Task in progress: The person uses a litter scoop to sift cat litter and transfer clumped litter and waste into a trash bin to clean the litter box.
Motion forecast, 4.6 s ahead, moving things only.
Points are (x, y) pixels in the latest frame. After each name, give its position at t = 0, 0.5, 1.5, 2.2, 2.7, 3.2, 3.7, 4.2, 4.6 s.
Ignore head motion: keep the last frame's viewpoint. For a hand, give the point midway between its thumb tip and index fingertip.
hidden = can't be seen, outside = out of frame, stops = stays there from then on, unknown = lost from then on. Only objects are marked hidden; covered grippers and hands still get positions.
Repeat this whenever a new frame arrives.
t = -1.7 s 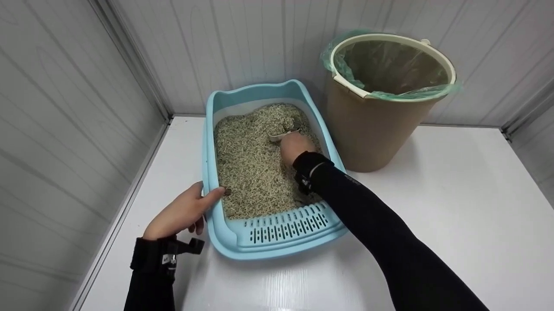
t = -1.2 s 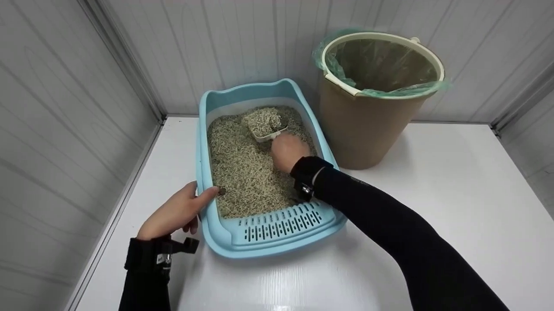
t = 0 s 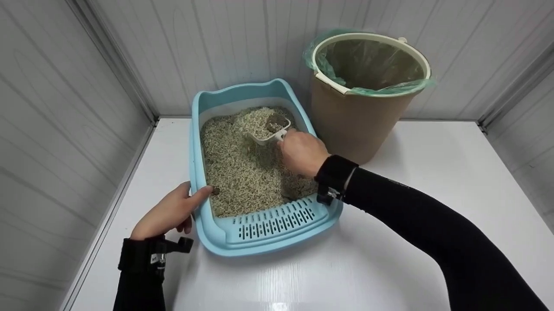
white slotted litter scoop: (268, 130) (271, 125) (275, 124) (279, 118) (281, 133) (276, 135) (281, 132) (282, 133) hidden
right hand: (282, 144) (287, 143) (291, 144) (295, 143) (297, 151) (296, 152) (297, 153) (302, 149) unknown

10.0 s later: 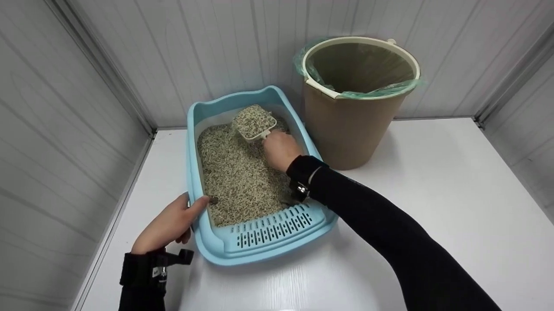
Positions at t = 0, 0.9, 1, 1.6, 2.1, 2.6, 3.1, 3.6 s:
white slotted litter scoop: (257, 128) (259, 126) (259, 123) (265, 124) (265, 126) (269, 126) (270, 125) hidden
right hand: (265, 144) (272, 143) (273, 143) (279, 143) (282, 142) (287, 144) (288, 143) unknown

